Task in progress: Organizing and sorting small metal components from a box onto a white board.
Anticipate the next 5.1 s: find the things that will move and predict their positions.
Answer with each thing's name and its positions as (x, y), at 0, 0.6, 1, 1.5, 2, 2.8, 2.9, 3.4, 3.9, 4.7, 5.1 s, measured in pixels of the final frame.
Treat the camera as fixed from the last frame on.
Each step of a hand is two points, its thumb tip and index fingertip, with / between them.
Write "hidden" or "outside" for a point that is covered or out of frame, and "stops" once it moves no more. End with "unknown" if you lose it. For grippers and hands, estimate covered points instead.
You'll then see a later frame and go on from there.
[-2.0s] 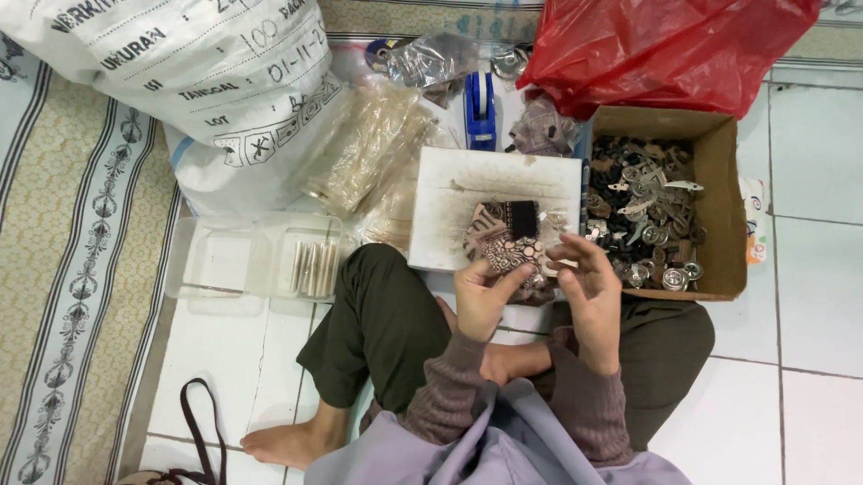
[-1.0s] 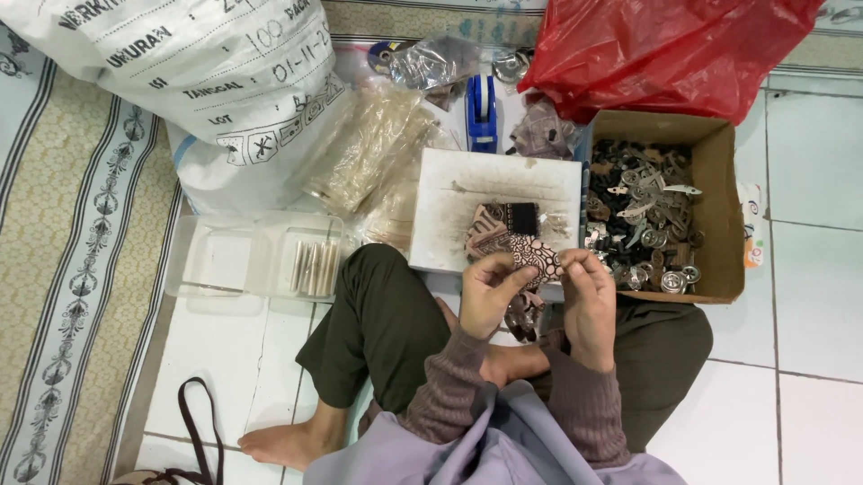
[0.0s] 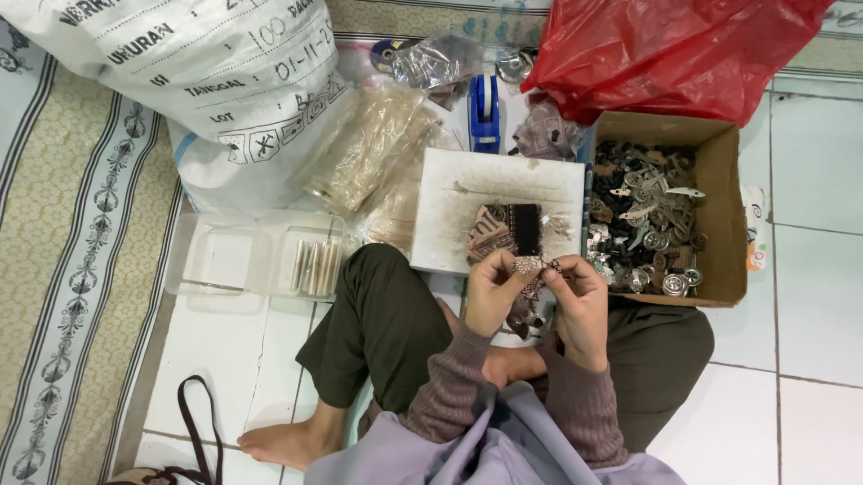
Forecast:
brown patterned sock: (530, 286) (576, 286) (550, 277) (536, 282) (537, 286) (573, 298) (565, 299) (539, 290) (509, 282) (546, 306) (531, 288)
pink patterned sock with black cuff: (504, 228) (504, 228) (504, 228) (504, 228) (504, 228) (504, 228) (504, 228) (504, 228) (504, 228) (540, 277) (520, 243)
left hand: (536, 271)/(519, 283) (449, 254)/(533, 242) (545, 283)/(545, 260) (522, 255)/(527, 255) (529, 266)/(526, 268) (434, 246)/(518, 231) (443, 249)/(525, 236) (541, 272)/(534, 275) (505, 265)/(513, 267) (533, 299)/(542, 267) (495, 257)/(494, 250)
right hand: (543, 269)/(547, 275) (640, 262)/(633, 258) (555, 270)/(557, 266) (553, 264)/(549, 257) (556, 263)/(553, 262) (614, 270)/(601, 273) (590, 274)/(585, 273) (551, 280)/(558, 271) (516, 317)/(505, 300) (557, 262)/(538, 277) (548, 274)/(537, 268)

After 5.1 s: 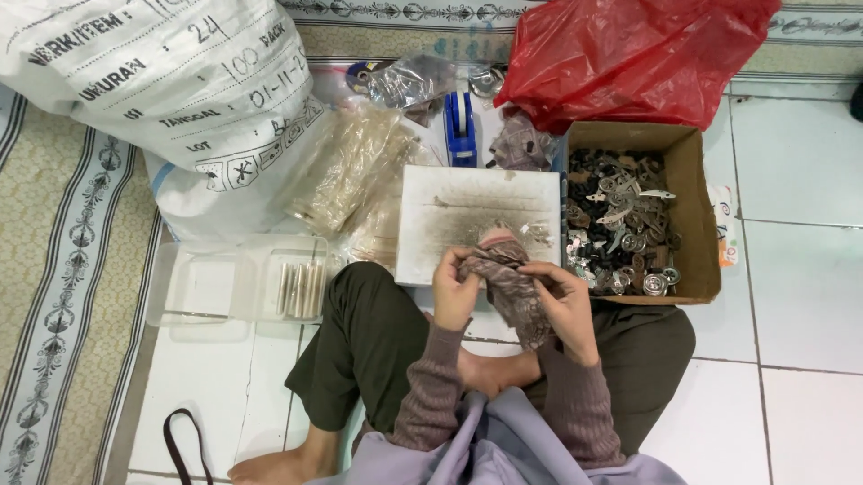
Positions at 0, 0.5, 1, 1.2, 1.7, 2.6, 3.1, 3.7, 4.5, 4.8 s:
brown patterned sock: (515, 291) (471, 274) (506, 319) (505, 316) (471, 305) (526, 121) (514, 139) stops
pink patterned sock with black cuff: (500, 248) (497, 258) (525, 289) (522, 284) (499, 281) (550, 120) (537, 131) stops
left hand: (478, 263)/(476, 256) (452, 263)/(454, 247) (506, 309)/(503, 267) (500, 296)/(497, 278) (477, 265)/(480, 260) (543, 154)/(531, 111) (610, 206)/(608, 177) (594, 238)/(588, 205) (590, 249)/(587, 225) (595, 244)/(592, 223)
right hand: (530, 277)/(519, 271) (483, 292)/(485, 277) (497, 272)/(507, 280) (519, 269)/(516, 281) (499, 314)/(514, 234) (537, 135)/(574, 96) (640, 199)/(648, 190) (626, 233)/(653, 226) (624, 241)/(639, 230) (631, 237)/(635, 229)

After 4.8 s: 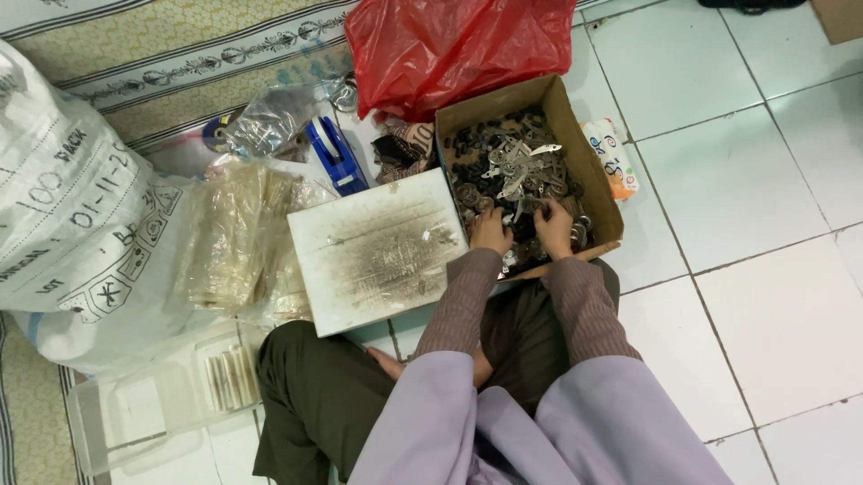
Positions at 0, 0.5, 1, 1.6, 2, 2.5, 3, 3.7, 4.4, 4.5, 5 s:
round silver metal piece: hidden (524, 216) (480, 226) (410, 221) (414, 212) stops
round silver metal piece: hidden hidden hidden hidden hidden hidden hidden (508, 215) (459, 215) (431, 229) (400, 220)
left hand: (508, 228)/(500, 208) (519, 220)/(515, 212) (475, 233)/(472, 227) (406, 240)/(399, 224) (419, 241)/(409, 220) (415, 231)/(401, 212) (509, 243)/(505, 211) (500, 224)/(500, 204) (448, 222)/(451, 214) (411, 224)/(414, 215) (407, 239)/(399, 219)
right hand: (539, 210)/(540, 201) (522, 224)/(532, 206) (489, 230)/(491, 223) (415, 254)/(412, 227) (418, 250)/(417, 223) (463, 222)/(454, 211) (523, 219)/(527, 207) (513, 217)/(513, 213) (468, 233)/(468, 211) (442, 240)/(438, 219) (411, 242)/(412, 220)

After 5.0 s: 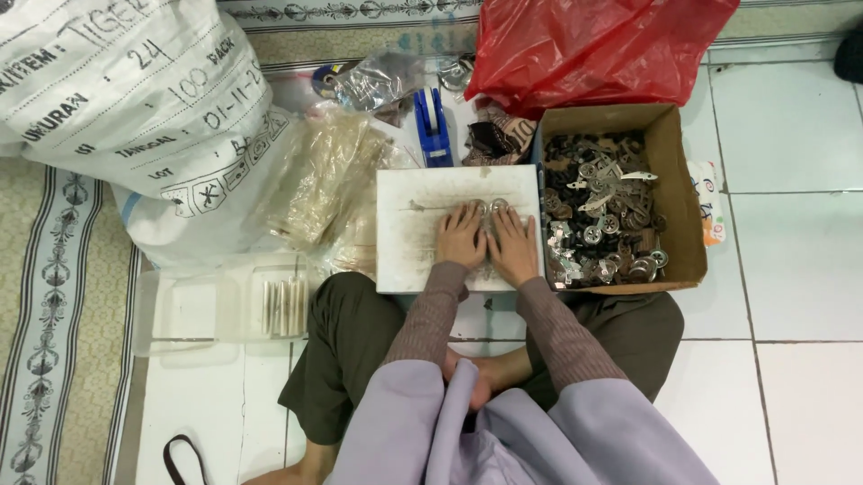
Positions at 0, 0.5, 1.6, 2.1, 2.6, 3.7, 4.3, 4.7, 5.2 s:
round silver metal piece: hidden hidden hidden (595, 227) (584, 210) (460, 209) stops
left hand: (485, 229)/(482, 208) (484, 229)/(482, 213) (577, 247)/(583, 223) (582, 238)/(583, 213) (580, 212)/(577, 204) (477, 232)/(474, 213) stops
right hand: (487, 233)/(493, 212) (490, 233)/(494, 212) (586, 236)/(589, 226) (594, 230)/(593, 227) (591, 219)/(586, 215) (480, 232)/(490, 209) stops

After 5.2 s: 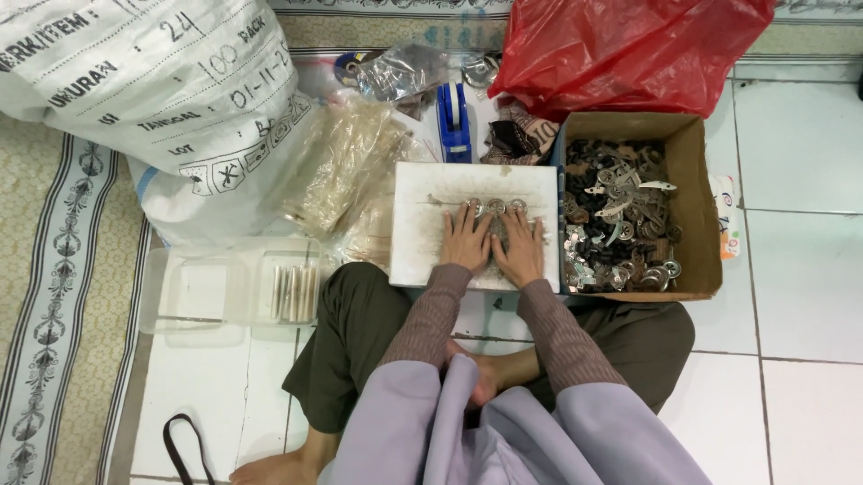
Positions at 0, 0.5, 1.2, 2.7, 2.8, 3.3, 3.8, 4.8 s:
round silver metal piece: hidden hidden hidden (553, 235) (533, 234) (514, 231) (517, 231) (522, 225)
left hand: (489, 233)/(493, 213) (538, 225)/(542, 202) (595, 241)/(590, 215) (546, 231)/(547, 223) (524, 234)/(521, 229) (516, 249)/(512, 232) (513, 247)/(513, 224) (576, 239)/(579, 213)
right hand: (494, 234)/(501, 214) (589, 227)/(587, 218) (629, 234)/(642, 223) (556, 232)/(556, 228) (536, 232)/(537, 229) (520, 231)/(524, 226) (525, 230)/(528, 221) (591, 233)/(594, 221)

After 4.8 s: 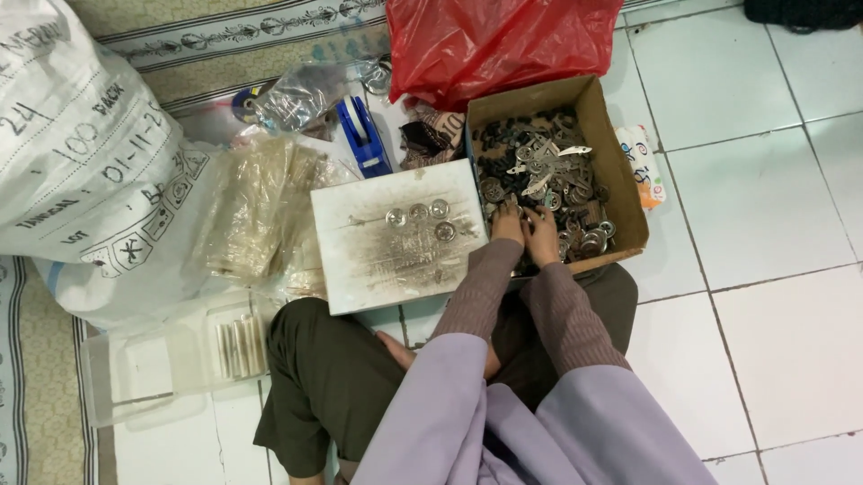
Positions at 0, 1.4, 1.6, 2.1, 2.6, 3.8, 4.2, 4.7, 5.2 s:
round silver metal piece: hidden (491, 208) (527, 208) (547, 220) (531, 222) (427, 239) stops
left hand: (513, 228)/(511, 202) (486, 206)/(483, 198) (521, 208)/(519, 199) (538, 219)/(540, 214) (521, 226)/(519, 220) (429, 256)/(427, 244) (429, 256)/(429, 241) (421, 242)/(416, 227) (543, 209)/(535, 186)
right hand: (524, 220)/(524, 208) (498, 209)/(501, 201) (533, 208)/(537, 199) (551, 219)/(557, 211) (538, 223)/(543, 213) (438, 265)/(442, 236) (436, 266)/(443, 237) (485, 240)/(482, 224) (563, 205)/(564, 199)

